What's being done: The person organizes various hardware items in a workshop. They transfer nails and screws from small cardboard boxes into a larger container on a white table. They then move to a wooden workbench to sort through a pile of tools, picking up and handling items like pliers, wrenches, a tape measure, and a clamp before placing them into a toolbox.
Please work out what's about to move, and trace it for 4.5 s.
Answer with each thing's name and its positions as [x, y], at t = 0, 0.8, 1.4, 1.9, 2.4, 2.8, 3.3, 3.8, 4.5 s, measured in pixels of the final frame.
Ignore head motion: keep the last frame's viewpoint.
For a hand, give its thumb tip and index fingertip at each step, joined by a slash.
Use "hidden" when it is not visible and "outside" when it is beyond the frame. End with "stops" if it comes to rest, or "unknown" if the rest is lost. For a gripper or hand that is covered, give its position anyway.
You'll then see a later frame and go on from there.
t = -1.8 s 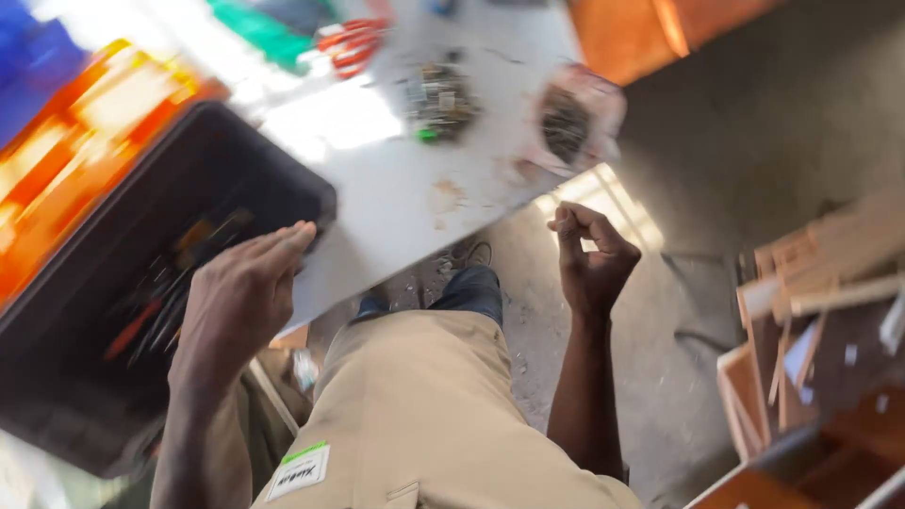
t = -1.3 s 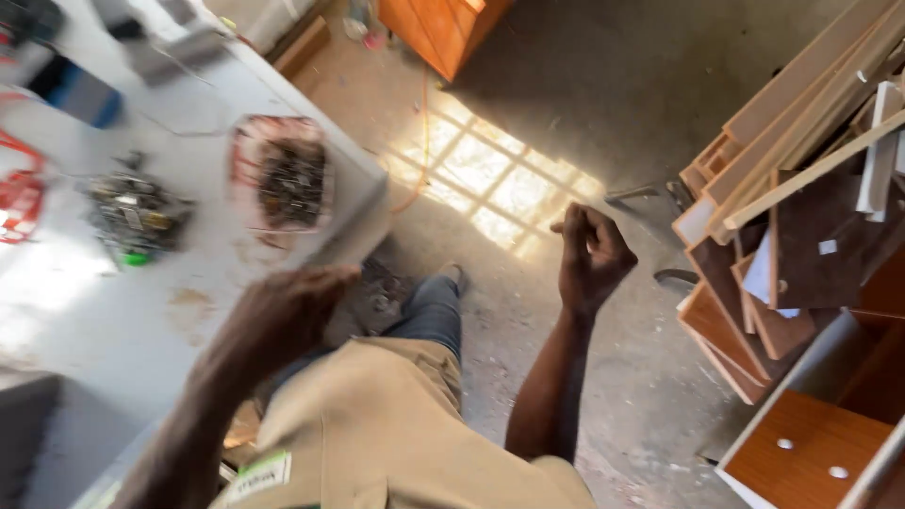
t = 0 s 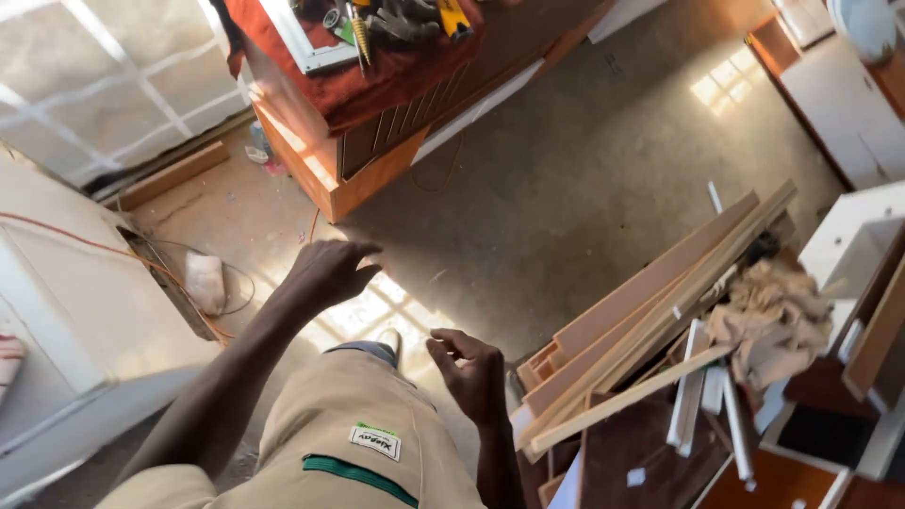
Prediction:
bunch of metal drill bits: hidden [365, 39] [368, 31] [355, 3] outside [321, 2] [322, 5] [300, 11] [298, 51]
flat black case: hidden outside outside outside outside [364, 52] [359, 49] [356, 69] [352, 97]
orange and clear bit box: hidden outside outside outside outside outside outside outside [339, 64]
left hand: [375, 275]/[380, 255] [378, 52]/[361, 42] [368, 46]/[360, 46] outside outside outside/[343, 5] outside [306, 1]/outside [306, 42]/[302, 27]
right hand: [433, 349]/[434, 340] [581, 170]/[577, 171] [467, 58]/[461, 55] outside outside outside outside outside outside

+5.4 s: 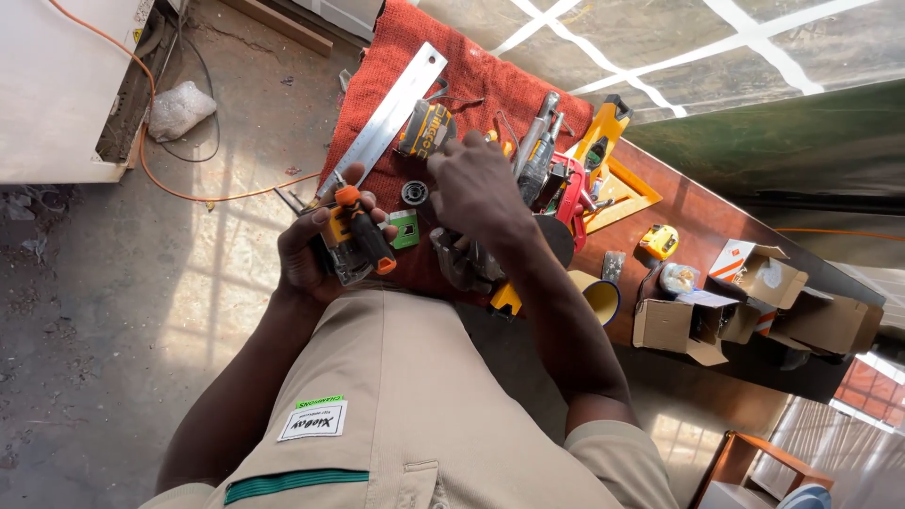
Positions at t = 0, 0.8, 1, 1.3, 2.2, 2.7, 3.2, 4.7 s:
bunch of metal drill bits: [294, 205] [294, 209] [302, 206] [302, 199] [227, 182] [250, 201] [292, 198] [338, 188]
flat black case: [322, 257] [321, 253] [328, 252] [327, 248] [269, 232] [292, 246] [324, 247] [346, 240]
orange and clear bit box: [342, 243] [341, 239] [349, 238] [352, 232] [289, 216] [311, 234] [345, 235] [368, 231]
orange and black screwdriver: [365, 230] [366, 222] [376, 223] [371, 191] hidden hidden hidden hidden
flat metal blade: hidden hidden hidden hidden [318, 189] [339, 209] [373, 212] [405, 211]
small green packet: [403, 229] [403, 229] [403, 229] hidden hidden hidden [404, 186] [402, 211]
left hand: [327, 212]/[361, 167] [320, 211]/[356, 168] [325, 212]/[366, 163] [331, 200]/[371, 153] [259, 186]/[294, 137] [283, 202]/[314, 158] [311, 202]/[358, 160] [358, 201]/[390, 165]
right hand: [439, 192]/[436, 179] [454, 173]/[441, 169] [430, 175]/[425, 156] [402, 194]/[395, 170] [408, 228]/[392, 208] [421, 196]/[412, 199] [405, 190]/[409, 184] [550, 254]/[578, 232]

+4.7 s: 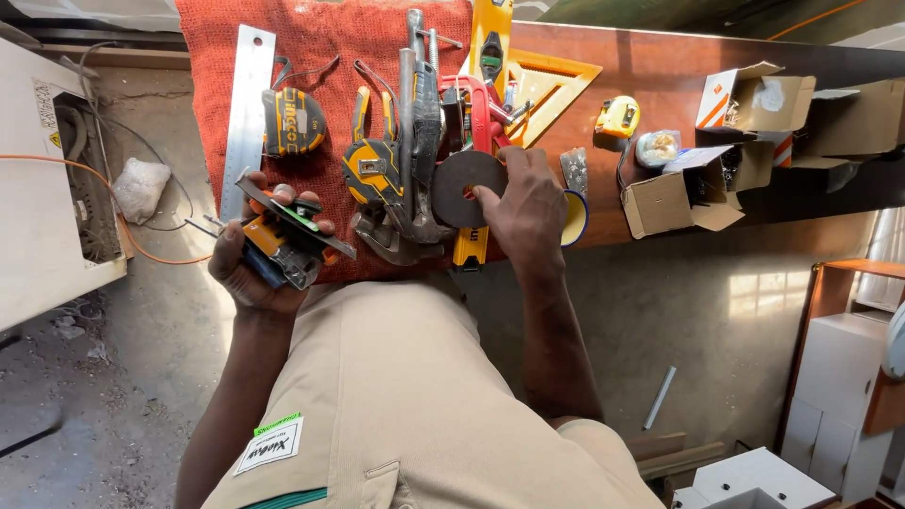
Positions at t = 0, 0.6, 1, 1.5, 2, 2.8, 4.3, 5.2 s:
bunch of metal drill bits: [206, 226] [248, 221] [253, 222] [259, 224] [264, 226] [281, 237] [347, 277] [342, 209]
flat black case: [263, 266] [298, 275] [292, 288] [299, 283] [308, 282] [325, 288] [394, 317] [381, 272]
orange and clear bit box: [277, 249] [313, 254] [308, 269] [317, 265] [322, 264] [337, 269] [401, 295] [392, 254]
flat metal blade: [294, 216] [321, 214] [333, 250] [352, 258] [354, 254] [364, 254] [426, 278] [434, 257]
small green packet: [294, 216] [336, 227] [334, 250] [344, 250] [346, 246] [362, 250] [418, 273] [420, 244]
black and red cutting disc: [468, 189] [403, 202] [342, 213] [357, 223] [362, 217] [376, 222] [434, 250] [435, 210]
left hand: [234, 229]/[254, 176] [278, 232]/[313, 175] [276, 249]/[311, 173] [286, 244]/[321, 185] [293, 242]/[325, 189] [306, 251]/[332, 199] [371, 286]/[383, 233] [359, 236]/[385, 181]
right hand: [479, 189]/[499, 153] [367, 208]/[365, 199] [342, 226]/[335, 208] [501, 111]/[511, 74] [503, 107]/[502, 82] [563, 48]/[556, 47] [505, 97]/[525, 73] [591, 214]/[619, 233]

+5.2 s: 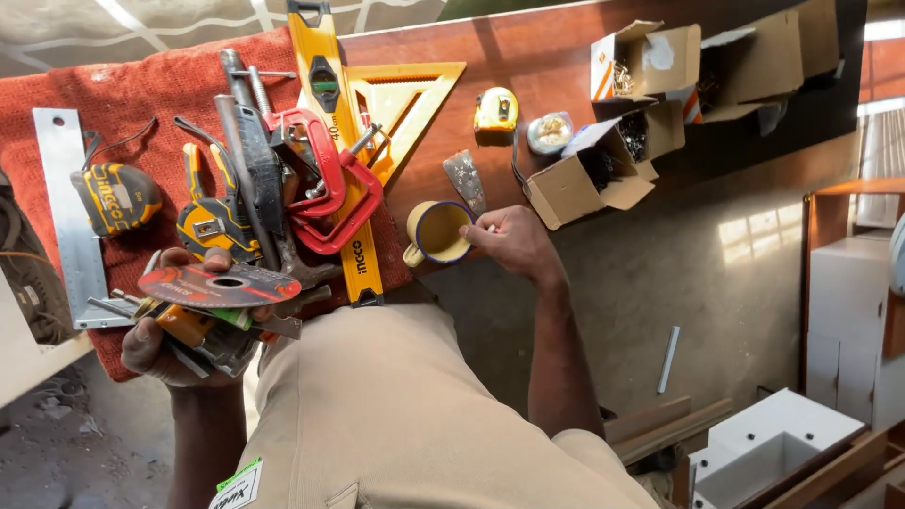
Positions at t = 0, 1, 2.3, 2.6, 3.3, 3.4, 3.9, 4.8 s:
bunch of metal drill bits: [116, 304] hidden [79, 365] [95, 385] outside outside outside hidden
flat black case: [188, 358] [178, 375] [167, 400] [183, 408] hidden hidden hidden hidden
orange and clear bit box: [201, 334] [192, 347] [179, 371] [183, 378] outside outside outside hidden
flat metal blade: [262, 322] [256, 338] [229, 351] [237, 354] hidden hidden hidden hidden
small green packet: [231, 317] [220, 327] [205, 345] [209, 351] hidden hidden hidden hidden
black and red cutting disc: [221, 284] [216, 297] [204, 316] [201, 324] outside outside outside outside
yellow enamel mug: [440, 232] [570, 49] [570, 49] [570, 49] hidden hidden hidden hidden
small dark block and red stick: hidden hidden hidden hidden [145, 348] [69, 454] outside outside
left hand: [147, 327]/[176, 258] [142, 338]/[167, 275] [133, 370]/[145, 305] [141, 391]/[142, 314] outside outside outside outside
right hand: [464, 228]/[495, 243] [460, 191]/[487, 190] [358, 126]/[394, 115] [378, 99]/[386, 88] [149, 382]/[159, 351] [86, 479]/[83, 460] outside outside

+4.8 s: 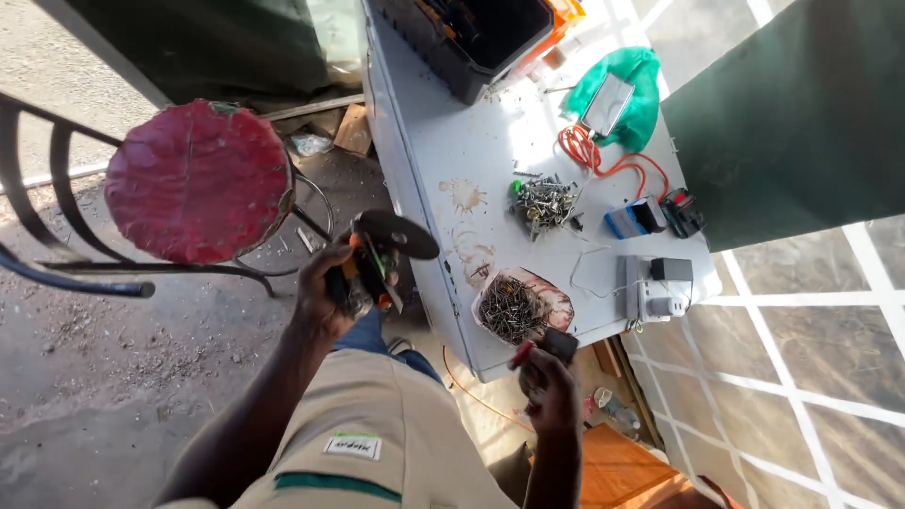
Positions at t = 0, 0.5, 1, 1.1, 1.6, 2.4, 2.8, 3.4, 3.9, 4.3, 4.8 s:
black and red cutting disc: [396, 233] outside hidden hidden hidden hidden hidden hidden hidden hidden hidden
small dark block and red stick: [552, 346] [561, 193] [523, 100] [520, 75] hidden hidden hidden hidden hidden hidden hidden
left hand: [349, 250]/[366, 232] outside [458, 26]/[495, 37] [459, 14]/[486, 27] outside outside/[434, 3] [448, 393]/[445, 387] outside outside outside outside
right hand: [529, 356]/[528, 355] [541, 190]/[532, 190] [503, 93]/[503, 99] [498, 63]/[497, 76] outside [449, 205]/[455, 211] [419, 498]/[420, 499] outside outside outside outside

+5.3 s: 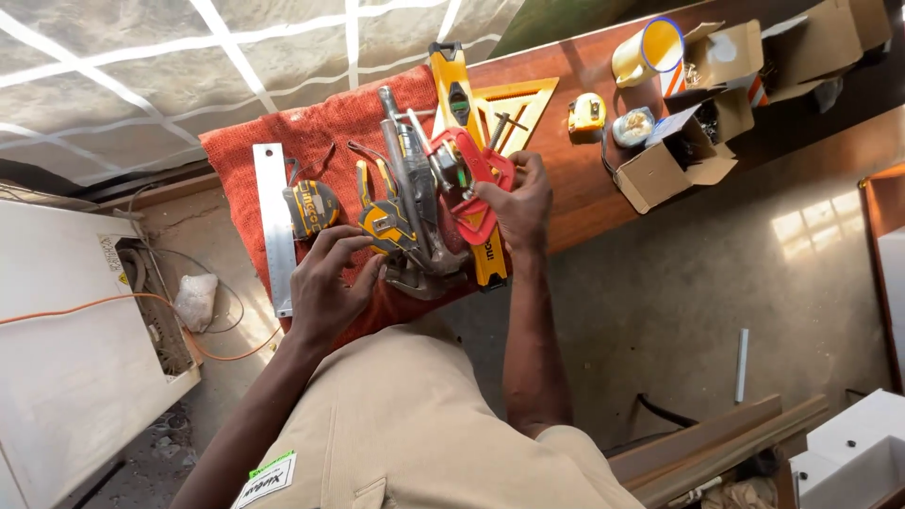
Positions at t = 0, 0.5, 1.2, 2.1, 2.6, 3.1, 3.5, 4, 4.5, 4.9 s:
red C-clamp: [485, 198] [540, 187] [371, 226] [312, 244] [311, 252] [321, 257] [324, 260] [332, 263] [331, 268] [323, 271]
left hand: [381, 254]/[372, 240] [406, 230]/[401, 224] [282, 203]/[328, 230] [194, 214]/[271, 242] [195, 219]/[272, 249] [202, 225]/[278, 258] [206, 224]/[282, 260] [212, 225]/[289, 265] [210, 231]/[288, 268] [204, 235]/[281, 268]
right hand: [475, 188]/[503, 166] [556, 166]/[569, 169] [457, 196]/[460, 167] [405, 260]/[369, 233] [414, 255]/[383, 205] [400, 287]/[366, 265] [418, 271]/[383, 228] [412, 304]/[377, 276] [412, 294]/[381, 275] [410, 296]/[376, 274]

